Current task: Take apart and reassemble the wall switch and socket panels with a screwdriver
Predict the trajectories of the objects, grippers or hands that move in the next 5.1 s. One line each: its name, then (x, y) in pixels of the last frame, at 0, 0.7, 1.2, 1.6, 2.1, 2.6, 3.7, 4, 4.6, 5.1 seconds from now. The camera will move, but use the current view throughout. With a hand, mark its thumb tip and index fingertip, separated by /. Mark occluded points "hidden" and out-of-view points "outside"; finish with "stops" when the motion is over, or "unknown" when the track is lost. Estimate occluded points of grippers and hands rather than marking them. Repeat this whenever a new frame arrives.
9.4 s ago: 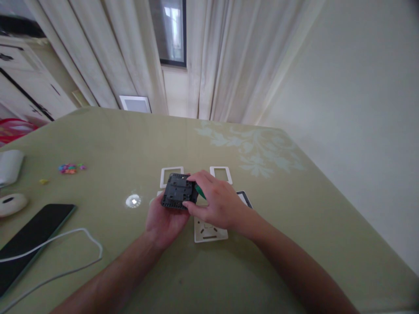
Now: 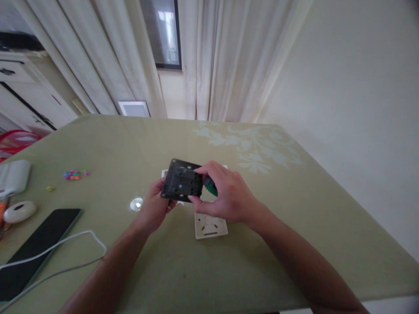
black switch module: (183, 181) (219, 161) (217, 161) (197, 181) (143, 178) (147, 178) (147, 183) stops
white open mounting box: (211, 223) (211, 223) (211, 223) (211, 223) (207, 215) (193, 191) (180, 199) (176, 198) (173, 195) (173, 195)
green-handled screwdriver: (211, 186) (245, 173) (233, 170) (249, 200) (263, 227) hidden (287, 196) (277, 187) (279, 197) (280, 201)
white socket panel with dark rim in box: hidden (237, 204) (237, 204) (237, 204) (237, 204) (237, 204) (237, 204) (237, 204) (229, 216) (228, 216)
right hand: (194, 197)/(196, 176) (222, 180)/(231, 158) (218, 176)/(222, 157) (199, 192)/(201, 174) (203, 237)/(202, 228) (191, 209)/(186, 208) (314, 163)/(295, 166) (309, 163)/(294, 171) (294, 179)/(287, 184) (306, 189)/(292, 191)

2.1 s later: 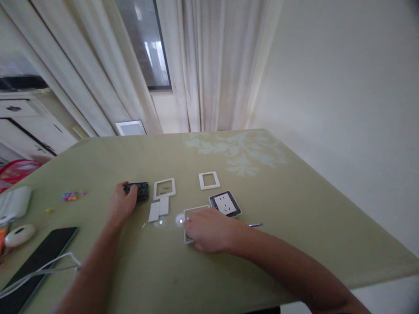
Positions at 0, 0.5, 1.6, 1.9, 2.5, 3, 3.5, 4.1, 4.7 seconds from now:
white open mounting box: (196, 220) (183, 199) (170, 207) (166, 206) (162, 204) stops
green-handled screwdriver: (250, 226) hidden (258, 192) (258, 186) (255, 193) (253, 196) (250, 197) (231, 191) (225, 190)
white socket panel with dark rim in box: (225, 205) (225, 205) (225, 205) (225, 205) (218, 219) (217, 219) stops
left hand: (134, 184)/(130, 183) (143, 188)/(138, 185) (178, 212)/(180, 193) (180, 211)/(179, 192) (215, 230)/(219, 202) stops
right hand: (194, 241)/(192, 234) (182, 216)/(178, 215) (273, 160)/(263, 164) (279, 160)/(271, 169) (265, 176)/(261, 181) (271, 183)/(263, 187) (270, 183)/(262, 187) (224, 190)/(230, 186) (221, 186)/(219, 186)

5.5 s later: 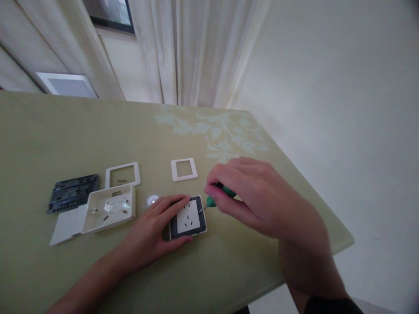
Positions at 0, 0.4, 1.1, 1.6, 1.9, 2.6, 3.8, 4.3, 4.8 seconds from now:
left hand: (186, 232)/(191, 198) (185, 231)/(191, 198) (185, 231)/(190, 199) (185, 232)/(191, 199) (185, 231)/(191, 199) (185, 232)/(190, 198) (186, 232)/(191, 198) (185, 231)/(191, 198) (196, 209)/(200, 209)
right hand: (207, 188)/(214, 191) (201, 186)/(214, 180) (210, 198)/(203, 186) (202, 209)/(199, 200) (209, 211)/(200, 201) (210, 183)/(217, 183) (211, 186)/(213, 182) (209, 204)/(189, 193) (210, 200)/(185, 193)

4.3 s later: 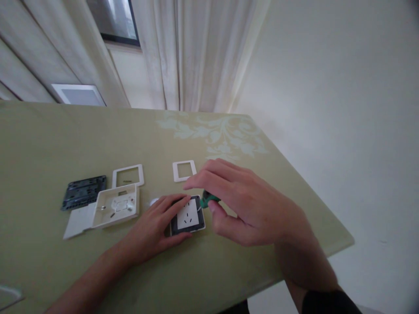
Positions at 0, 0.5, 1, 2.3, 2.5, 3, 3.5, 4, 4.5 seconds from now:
green-handled screwdriver: (207, 200) (208, 195) (196, 181) (199, 182) (193, 182) (193, 181) (193, 182) (188, 191) (187, 201)
white socket panel with dark rim in box: (187, 215) (189, 218) (188, 220) (188, 220) (188, 220) (188, 220) (186, 219) (188, 221) (189, 224)
left hand: (186, 230)/(191, 198) (196, 207)/(199, 208) (202, 206)/(198, 201) (206, 205)/(199, 201) (201, 203)/(197, 206) (199, 201)/(197, 203) (201, 202)/(195, 203) (185, 233)/(186, 204) (189, 238)/(193, 209)
right hand: (205, 199)/(187, 188) (206, 194)/(184, 188) (194, 192)/(189, 178) (185, 187)/(183, 169) (181, 190)/(179, 171) (183, 188)/(179, 169) (182, 190)/(180, 171) (170, 196)/(173, 179) (184, 202)/(176, 197)

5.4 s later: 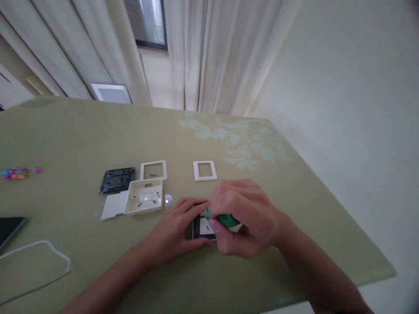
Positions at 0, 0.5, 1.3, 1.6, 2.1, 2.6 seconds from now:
green-handled screwdriver: (219, 219) (208, 232) (202, 230) (214, 220) (211, 211) (203, 196)
left hand: (206, 237)/(215, 206) (206, 235)/(214, 208) (206, 236)/(214, 206) (209, 239)/(214, 210) (208, 238)/(211, 210) (204, 235)/(205, 210)
right hand: (213, 222)/(215, 227) (199, 255)/(211, 252) (198, 294)/(214, 273) (198, 226)/(217, 219) (201, 213)/(210, 207) (186, 190)/(198, 187)

